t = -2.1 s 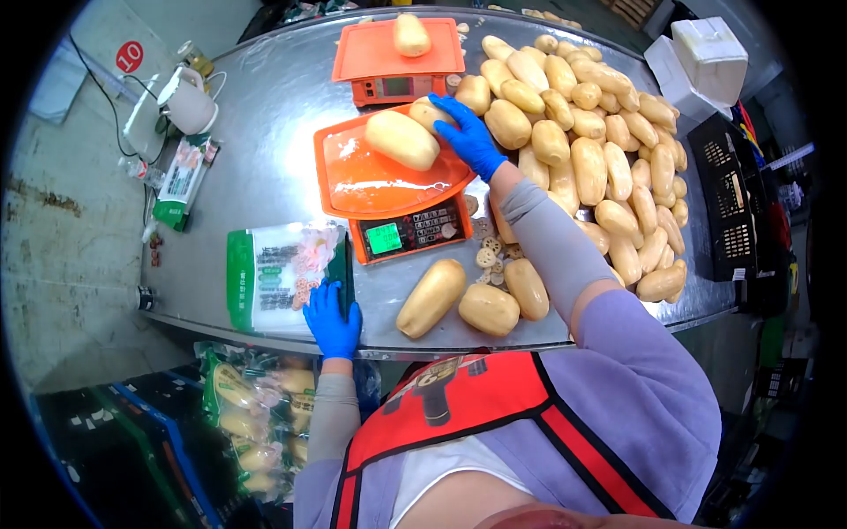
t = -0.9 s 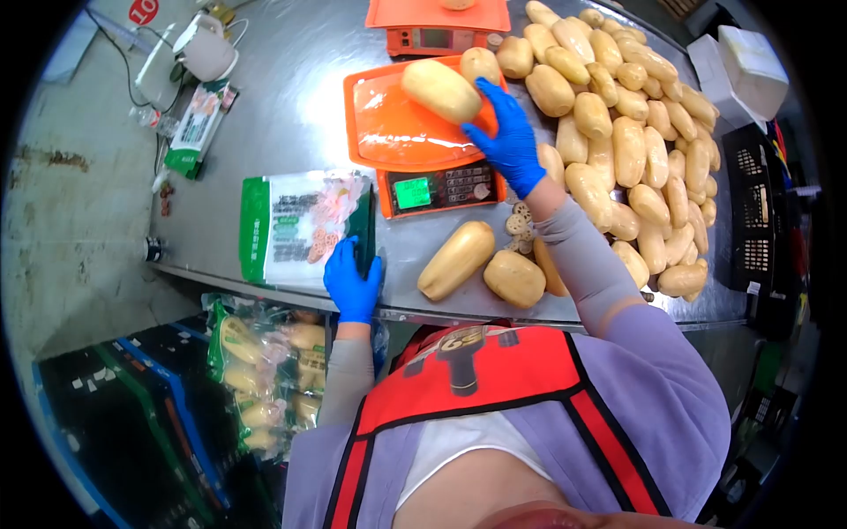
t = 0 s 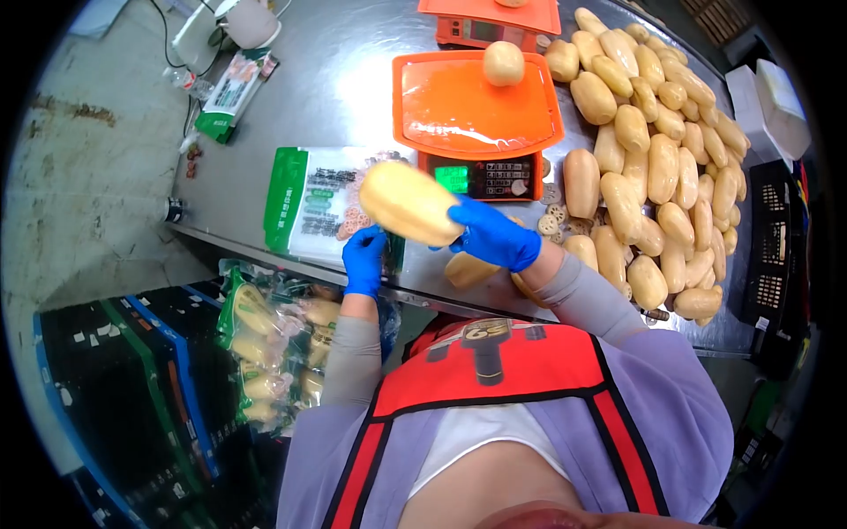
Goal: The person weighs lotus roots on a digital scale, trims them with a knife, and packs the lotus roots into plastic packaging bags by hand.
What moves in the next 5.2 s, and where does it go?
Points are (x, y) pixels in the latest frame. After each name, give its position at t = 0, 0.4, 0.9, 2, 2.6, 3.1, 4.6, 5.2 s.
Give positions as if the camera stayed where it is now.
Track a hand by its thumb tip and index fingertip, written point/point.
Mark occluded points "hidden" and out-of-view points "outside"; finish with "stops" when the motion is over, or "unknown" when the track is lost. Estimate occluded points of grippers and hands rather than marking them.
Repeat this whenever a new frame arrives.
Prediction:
long pale lotus root: (409, 202) (403, 228) (409, 226) (355, 205) (336, 201) (316, 213) (305, 210) (306, 209)
green and clear plastic bag: (331, 205) (333, 204) (334, 202) (353, 191) (337, 202) (329, 204) (345, 205) (346, 204)
left hand: (380, 234)/(379, 228) (360, 230)/(355, 222) (398, 233)/(395, 231) (359, 242)/(364, 238) (367, 246)/(373, 246) (367, 250)/(371, 253) (349, 242)/(358, 239) (338, 229)/(354, 225)
right hand: (453, 208)/(426, 198) (420, 245)/(415, 220) (420, 239)/(416, 200) (382, 228)/(374, 233) (352, 229)/(352, 230) (346, 225)/(347, 226) (664, 241)/(669, 233) (677, 237)/(683, 228)

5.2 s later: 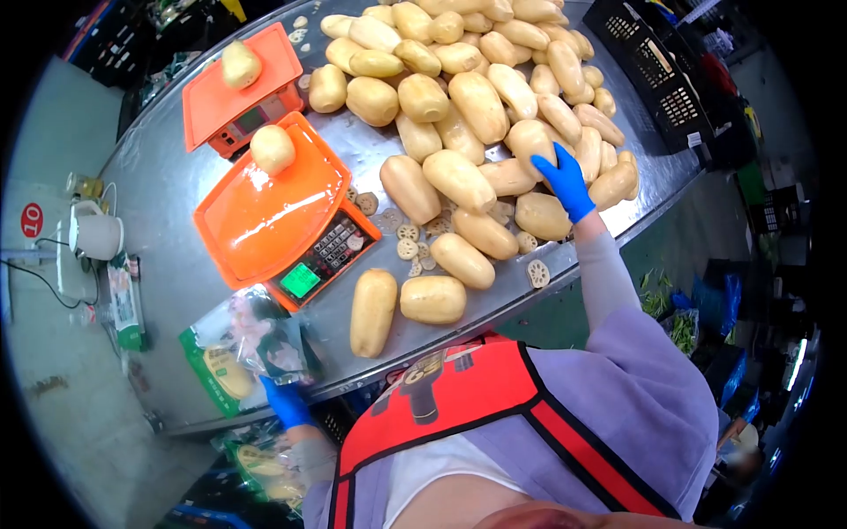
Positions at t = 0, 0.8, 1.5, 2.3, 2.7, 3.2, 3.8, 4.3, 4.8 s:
long pale lotus root: (229, 370) (229, 371) (230, 372) (228, 371) (224, 373) (227, 373) (236, 426) (245, 461) hidden
green and clear plastic bag: (249, 349) (250, 351) (249, 353) (247, 350) (242, 354) (242, 360) (190, 406) (266, 456) (262, 447)
oval lotus root: (532, 145) (500, 159) (479, 159) stops
short plump lotus root: (499, 49) (499, 49) (499, 47) (412, 156) (306, 320) (247, 367) (256, 422) (265, 456) hidden
left hand: (257, 374)/(269, 358) (267, 375)/(275, 364) (277, 384)/(282, 384) (273, 377)/(283, 371) (273, 369)/(287, 363) (293, 370)/(298, 364) (202, 436)/(198, 426) (290, 477)/(285, 477) (268, 443)/(243, 450)
right hand: (537, 157)/(539, 141) (503, 167)/(507, 139) (499, 54)/(518, 39) (448, 146)/(411, 148) (317, 297)/(308, 291) (275, 348)/(274, 352) (228, 358)/(207, 348) (290, 314)/(277, 307) (314, 334)/(302, 328)

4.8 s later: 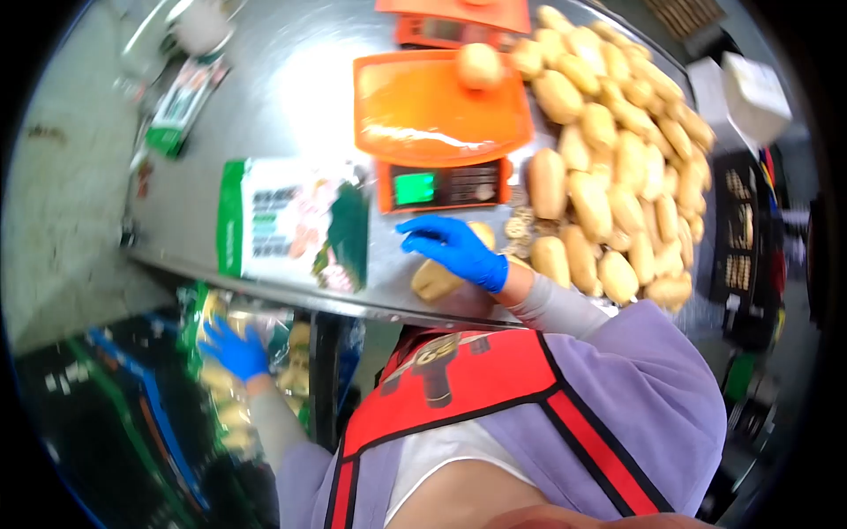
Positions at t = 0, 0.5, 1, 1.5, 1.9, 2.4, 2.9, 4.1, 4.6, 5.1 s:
small round lotus root: (479, 66) (479, 66) (479, 66) (479, 66) (479, 66) (475, 63) (556, 111) (541, 131) stops
large thick lotus root: (557, 97) (557, 97) (553, 93) (589, 101) (443, 117) (428, 114) (428, 114) (420, 113) (468, 201) (479, 235)
left hand: (246, 325)/(214, 317) (253, 277)/(224, 264) (341, 263)/(318, 238) (324, 263)/(304, 243) (334, 258)/(315, 236) (335, 256)/(315, 235) (335, 256)/(314, 236) (370, 207)/(349, 177) (424, 206)/(414, 177) (441, 233)/(441, 201)
right hand: (415, 245)/(403, 231) (595, 163)/(598, 145) (551, 104)/(549, 80) (631, 97)/(598, 94) (471, 152)/(469, 85) (460, 73)/(481, 35) (542, 118)/(563, 87) (438, 149)/(463, 92) (508, 249)/(515, 174) (516, 279)/(518, 218)

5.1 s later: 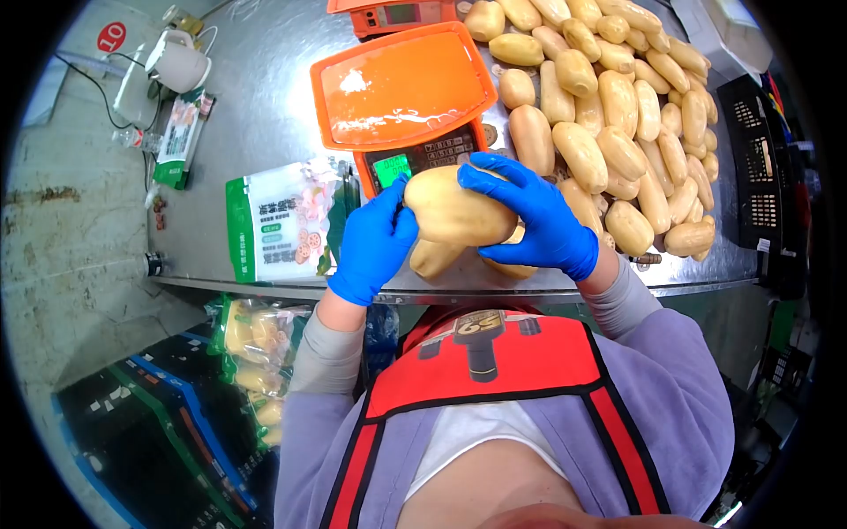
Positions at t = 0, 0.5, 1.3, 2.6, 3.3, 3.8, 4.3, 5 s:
large thick lotus root: (459, 205) (470, 200) (508, 211) (545, 225) (558, 253) (517, 207) (517, 250) (422, 212)
knife with dark handle: (641, 259) (641, 259) (626, 263) (623, 223) (616, 257) (634, 285) (638, 255) (638, 255)
left hand: (409, 210)/(405, 179) (457, 206)/(459, 179) (517, 200)/(522, 193) (582, 238)/(575, 200) (593, 257)/(596, 230) (537, 169)/(568, 196) (516, 199)/(530, 220) (346, 247)/(332, 237)
right hand: (488, 243)/(467, 179) (498, 253)/(525, 175) (645, 269)/(645, 259) (635, 252)/(642, 237) (638, 275)/(646, 257) (650, 297)/(655, 287) (579, 282)/(586, 234) (429, 221)/(399, 212)

